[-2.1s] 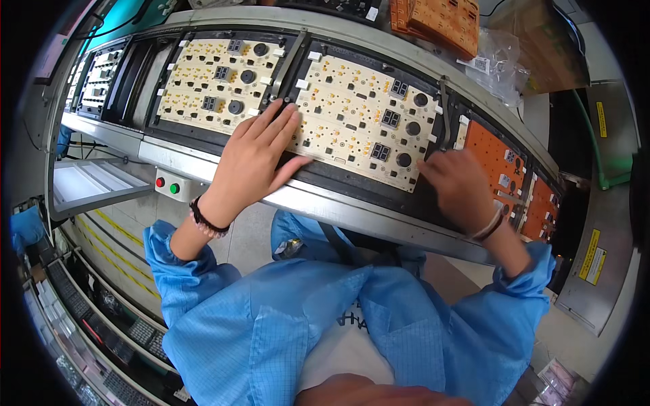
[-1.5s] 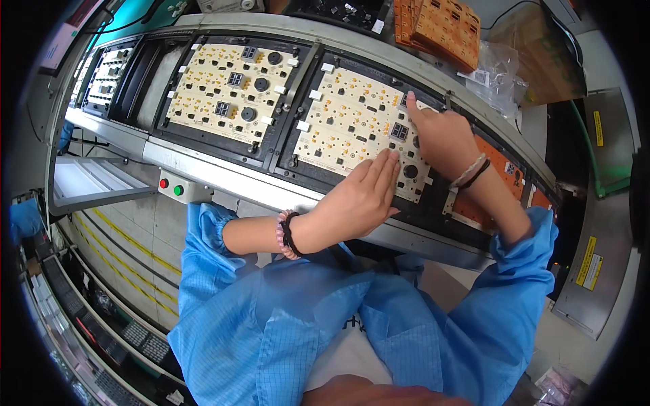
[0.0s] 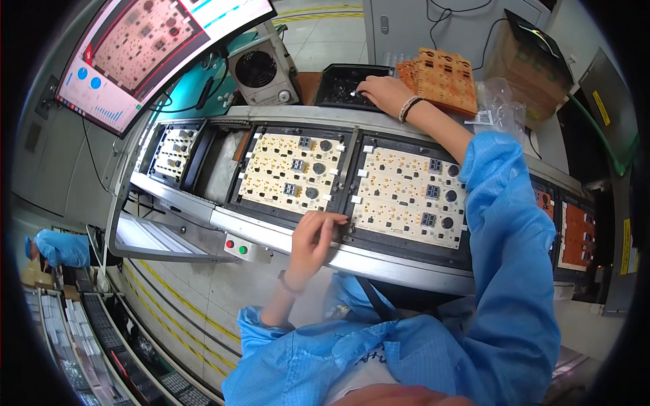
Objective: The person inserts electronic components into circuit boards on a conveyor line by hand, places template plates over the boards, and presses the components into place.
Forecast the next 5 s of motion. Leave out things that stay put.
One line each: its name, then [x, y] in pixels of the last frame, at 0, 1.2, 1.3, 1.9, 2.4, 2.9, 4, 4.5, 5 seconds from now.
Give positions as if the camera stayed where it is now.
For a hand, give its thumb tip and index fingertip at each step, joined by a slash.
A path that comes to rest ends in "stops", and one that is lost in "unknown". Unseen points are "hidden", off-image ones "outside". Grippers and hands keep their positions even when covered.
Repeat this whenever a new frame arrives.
small black electronic component: hidden hidden [416, 178] [391, 167] [392, 173] [447, 207] hidden hidden hidden
left hand: [329, 218]/[340, 218] [406, 173]/[411, 178] [404, 171]/[409, 172] [387, 167]/[399, 157] [386, 172]/[392, 171] [439, 211]/[440, 201] [428, 200]/[446, 198] [305, 170]/[319, 163] [293, 170]/[303, 164]
right hand: [364, 94]/[362, 92] [481, 166]/[465, 182] [479, 175]/[461, 184] [473, 229]/[467, 219] [457, 238]/[453, 210] [474, 220]/[470, 195] [474, 174]/[466, 156] [465, 181]/[461, 167] [466, 180]/[465, 157]

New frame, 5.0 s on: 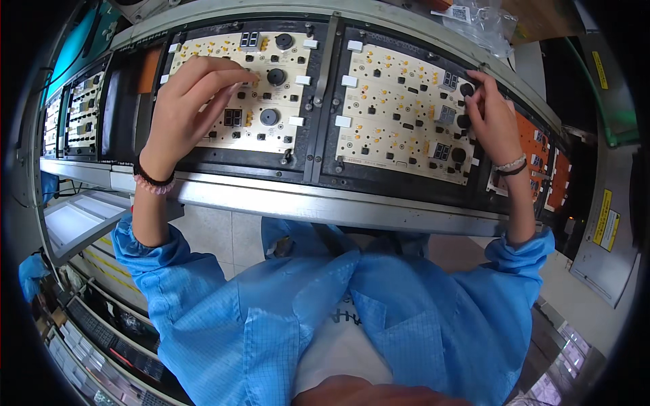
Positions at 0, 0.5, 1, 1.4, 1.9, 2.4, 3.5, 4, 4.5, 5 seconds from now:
orange template plate: outside outside outside outside outside outside outside [438, 58] [392, 103] [393, 107]
left hand: [232, 85]/[247, 74] [233, 93]/[244, 83] [222, 91]/[230, 83] [214, 86]/[223, 79] [213, 90]/[220, 82] [209, 94]/[216, 86] [196, 83]/[205, 76] [360, 56]/[376, 34] [376, 93]/[375, 58] [370, 97]/[361, 74]
right hand: [469, 98]/[471, 73] outside outside outside outside outside unknown

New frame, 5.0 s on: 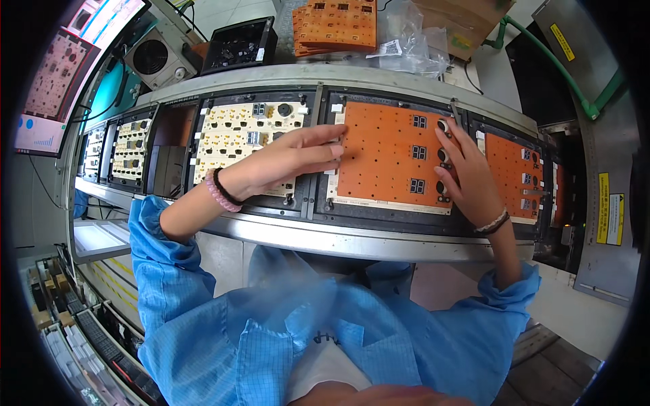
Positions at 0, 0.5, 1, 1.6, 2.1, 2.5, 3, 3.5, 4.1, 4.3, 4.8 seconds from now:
orange template plate: [396, 155] [392, 151] [389, 152] [392, 155] [396, 157] [419, 148] [394, 139] hidden hidden hidden hidden
stack of orange template plates: hidden hidden hidden hidden hidden hidden [78, 341] [78, 341] [167, 372] [195, 382] outside
left hand: [339, 147]/[344, 130] [330, 223]/[347, 172] [333, 212]/[347, 171] [358, 190]/[375, 111] [351, 204]/[376, 119] [389, 206]/[391, 189] [408, 179]/[404, 163] [243, 224]/[249, 203] [177, 358]/[168, 376] [205, 377]/[202, 390] outside
right hand: [441, 170]/[441, 128] [438, 180]/[442, 139] [443, 177]/[444, 137] [445, 177]/[445, 137] [448, 178]/[448, 139] [477, 120]/[475, 107] [425, 127]/[439, 122] [357, 115]/[372, 110] [159, 148]/[155, 145] [138, 185]/[133, 183] [150, 174]/[145, 170]

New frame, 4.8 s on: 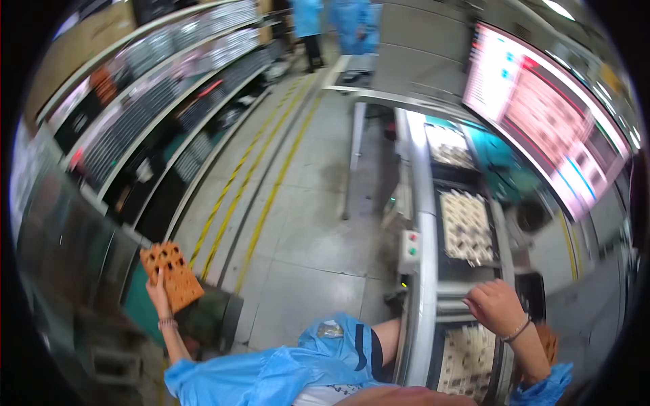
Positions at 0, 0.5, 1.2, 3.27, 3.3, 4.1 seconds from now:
stack of orange template plates: [172, 275] [460, 251] [565, 358] [563, 330] stops
left hand: [159, 271]/[155, 267] [430, 203]/[438, 202] [571, 333]/[563, 336] [452, 241]/[458, 215] [441, 228]/[443, 201] [425, 218]/[426, 195]
right hand: [467, 303]/[473, 301] outside outside [482, 397]/[491, 383] [483, 400]/[493, 386] outside/[499, 398]

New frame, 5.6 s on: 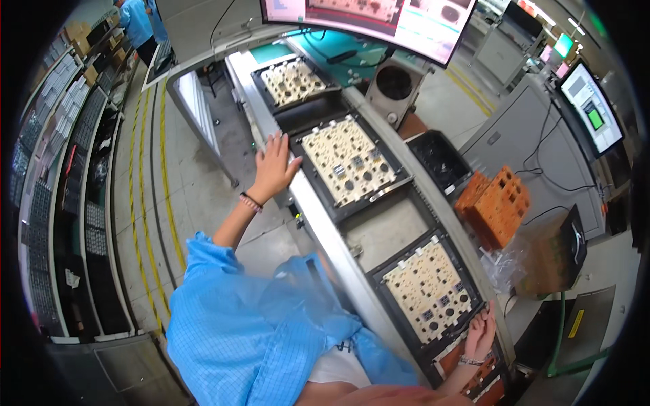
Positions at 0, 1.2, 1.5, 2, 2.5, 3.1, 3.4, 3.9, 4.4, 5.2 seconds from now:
left hand: [299, 162]/[284, 135] [276, 154]/[276, 135] [288, 155]/[284, 130] [298, 156]/[289, 121] [458, 163]/[455, 158] [454, 159]/[454, 159] [462, 169]/[466, 167] [467, 286]/[472, 281] [442, 307]/[449, 312] [438, 299]/[445, 309]
right hand: [489, 314]/[489, 301] [463, 339]/[470, 326] [474, 338]/[477, 325] [464, 344]/[478, 319] [459, 340]/[471, 316] [460, 341]/[458, 335] [434, 351]/[434, 344] [432, 339]/[431, 336] [485, 330]/[487, 316] [499, 326]/[496, 317]

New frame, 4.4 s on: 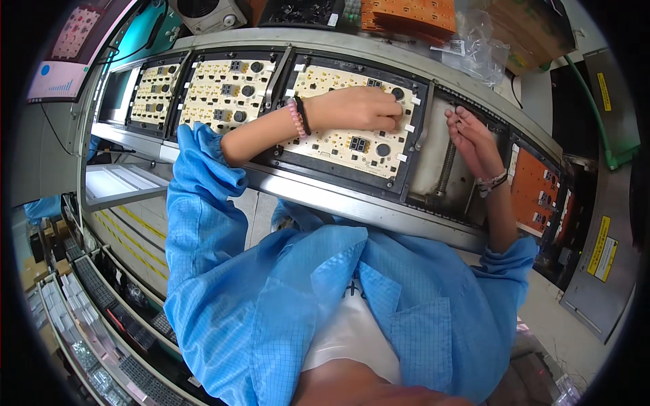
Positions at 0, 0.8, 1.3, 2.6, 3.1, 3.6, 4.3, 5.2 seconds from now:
left hand: [383, 129]/[394, 128] [374, 124]/[389, 128] [366, 124]/[388, 123] [312, 127]/[296, 82] [298, 169]/[288, 117] [362, 197]/[366, 141] [331, 167]/[335, 130] [286, 150]/[293, 139]
right hand: [459, 120]/[452, 105] [469, 107]/[459, 100] [410, 107]/[410, 100] [421, 152]/[413, 124] [405, 185]/[400, 159] [383, 135]/[376, 109] outside outside

